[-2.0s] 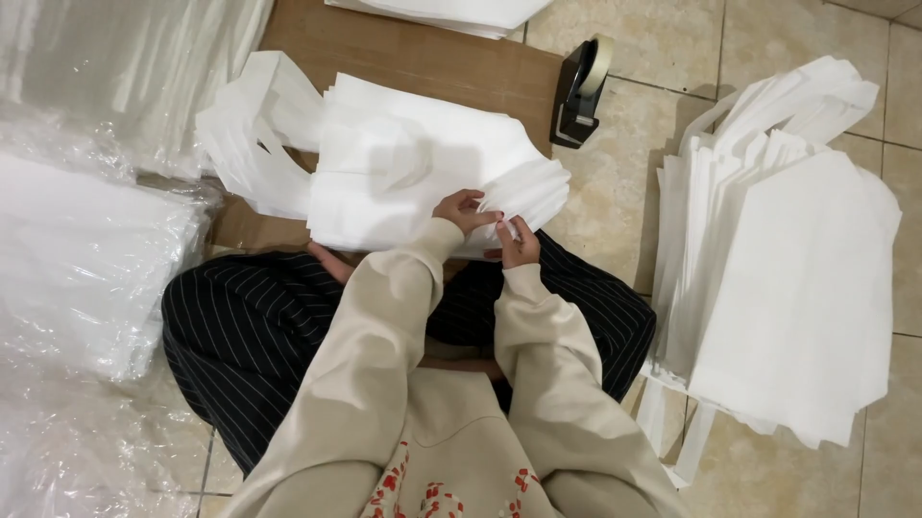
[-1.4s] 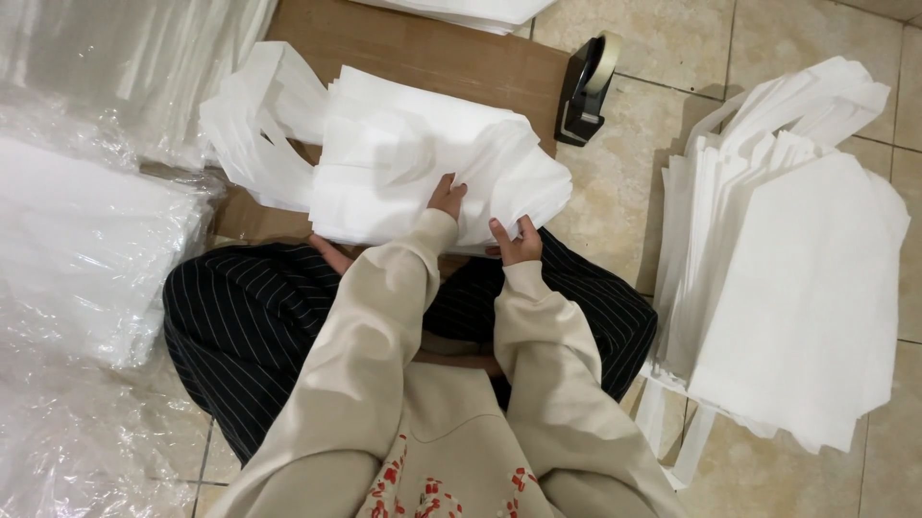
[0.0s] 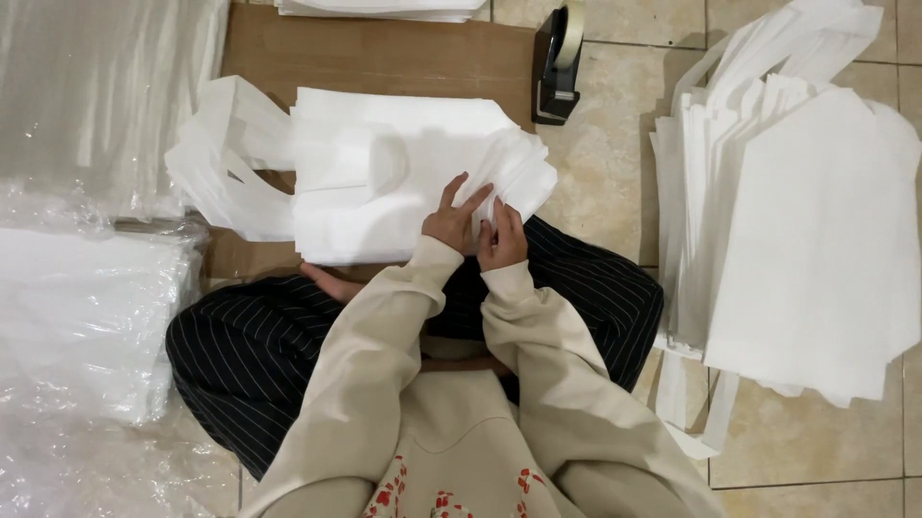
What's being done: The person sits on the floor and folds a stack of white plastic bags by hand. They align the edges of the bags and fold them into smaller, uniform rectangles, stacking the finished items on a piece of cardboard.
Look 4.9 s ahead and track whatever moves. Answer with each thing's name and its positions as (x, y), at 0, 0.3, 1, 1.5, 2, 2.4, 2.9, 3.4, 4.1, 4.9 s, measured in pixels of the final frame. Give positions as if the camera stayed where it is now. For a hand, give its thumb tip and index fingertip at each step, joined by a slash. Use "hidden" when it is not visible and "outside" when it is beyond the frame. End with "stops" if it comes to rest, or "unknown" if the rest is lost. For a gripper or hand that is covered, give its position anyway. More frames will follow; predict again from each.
left hand: (473, 217)/(498, 186) (485, 206)/(469, 176) (462, 216)/(486, 182) (465, 218)/(493, 179) (468, 215)/(483, 193) (467, 213)/(479, 192) (483, 220)/(478, 195) (470, 212)/(483, 178) (467, 207)/(476, 173) (462, 204)/(468, 172)
right hand: (488, 222)/(497, 197) (486, 223)/(494, 197) (507, 219)/(504, 205) (513, 219)/(534, 206) (515, 214)/(523, 214) (495, 217)/(511, 220) (484, 236)/(489, 198) (496, 224)/(521, 195) (474, 212)/(492, 201) (502, 216)/(502, 209)

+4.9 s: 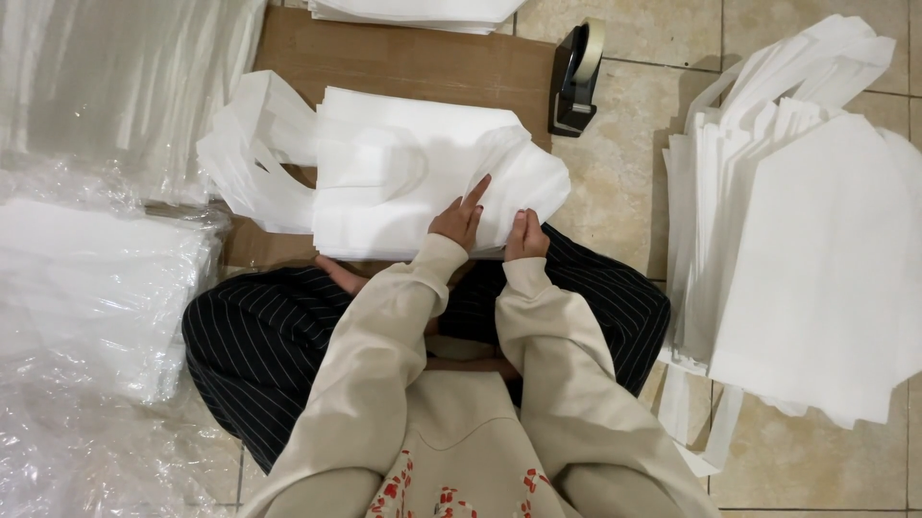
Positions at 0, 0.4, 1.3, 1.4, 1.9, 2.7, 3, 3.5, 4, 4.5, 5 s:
left hand: (479, 207)/(487, 176) (497, 216)/(497, 182) (498, 240)/(488, 196) (499, 239)/(488, 198) (504, 241)/(489, 204) (507, 259)/(492, 211) (509, 246)/(491, 206) (501, 241)/(489, 205) (479, 219)/(465, 186) (485, 222)/(473, 194) (476, 214)/(466, 164)
right hand: (516, 221)/(517, 214) (508, 218)/(510, 204) (516, 222)/(524, 206) (532, 223)/(537, 212) (519, 225)/(537, 225) (521, 231)/(526, 208) (517, 229)/(518, 206) (527, 231)/(535, 215) (512, 224)/(535, 220) (527, 215)/(559, 210) (518, 217)/(547, 192)

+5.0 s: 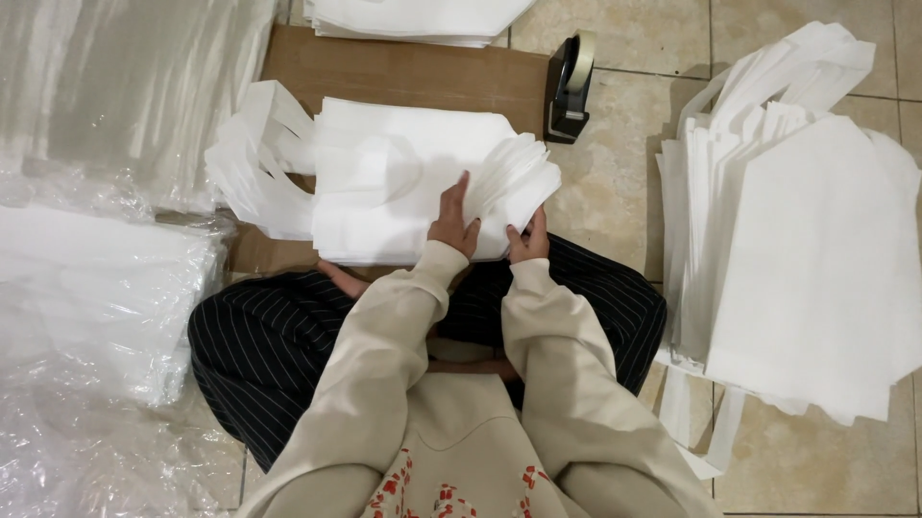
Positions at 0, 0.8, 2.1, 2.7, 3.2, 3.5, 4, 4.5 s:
left hand: (473, 218)/(462, 169) (501, 256)/(519, 209) (474, 224)/(478, 196) (484, 231)/(485, 205) (480, 225)/(480, 201) stops
right hand: (514, 222)/(543, 197) (517, 228)/(536, 207) (521, 224)/(534, 206) (495, 220)/(499, 212) (512, 225)/(516, 222) (517, 229)/(512, 223) (515, 226)/(522, 224) (516, 228)/(527, 226)

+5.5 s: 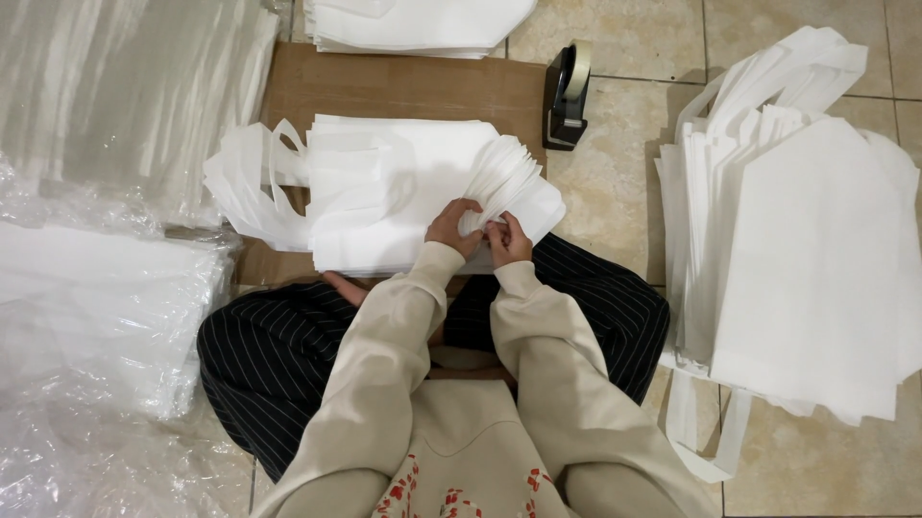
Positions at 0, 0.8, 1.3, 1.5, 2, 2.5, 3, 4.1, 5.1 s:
right hand: (489, 224)/(499, 213) (514, 241)/(537, 231) (488, 220)/(492, 215) (489, 225)/(485, 226) (512, 237)/(527, 228) (512, 236)/(514, 238) (489, 225)/(490, 220) (497, 220)/(495, 215) (497, 230)/(500, 221)

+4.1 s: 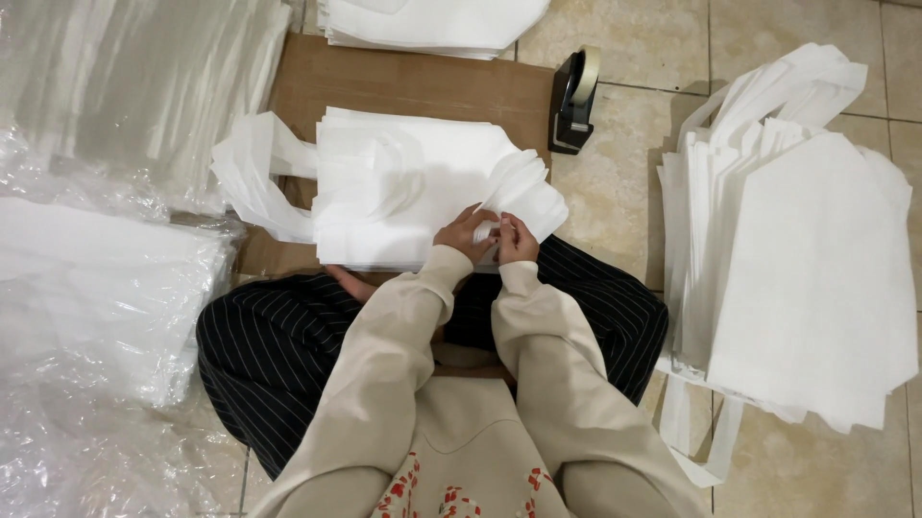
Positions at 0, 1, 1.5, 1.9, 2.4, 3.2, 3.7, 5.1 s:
left hand: (492, 239)/(496, 221) (492, 242)/(499, 216) (494, 241)/(498, 214) (495, 242)/(500, 217) (496, 240)/(500, 216) (489, 238)/(498, 217) (488, 237)/(496, 216) (515, 251)/(492, 213)
right hand: (503, 220)/(501, 215) (502, 230)/(505, 221) (521, 239)/(538, 229) (517, 242)/(513, 234) (513, 244)/(514, 233) (513, 236)/(547, 229) (512, 229)/(526, 233) (513, 228)/(522, 223)

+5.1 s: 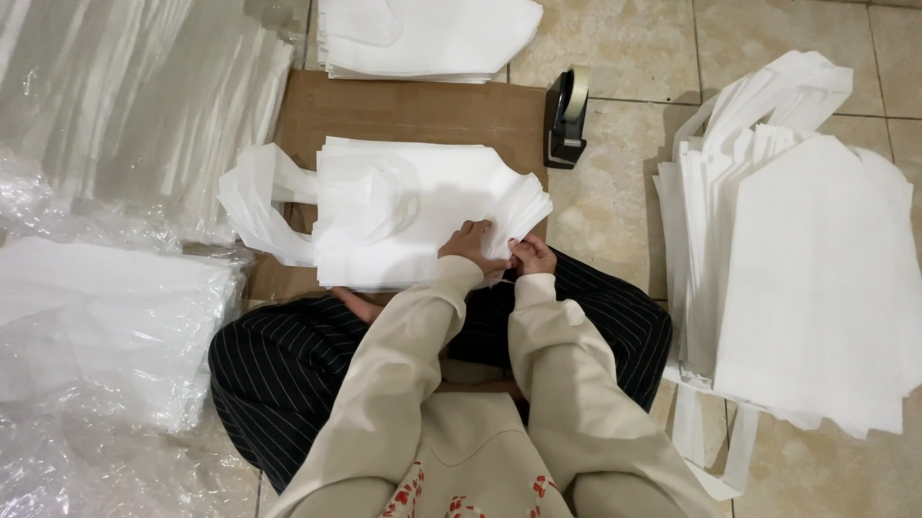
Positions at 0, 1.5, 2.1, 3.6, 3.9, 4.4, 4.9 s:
left hand: (512, 263)/(489, 226) (496, 248)/(486, 218) (486, 248)/(482, 219) (471, 247)/(461, 225) (467, 247)/(461, 225) (473, 252)/(467, 231) (479, 252)/(475, 233)

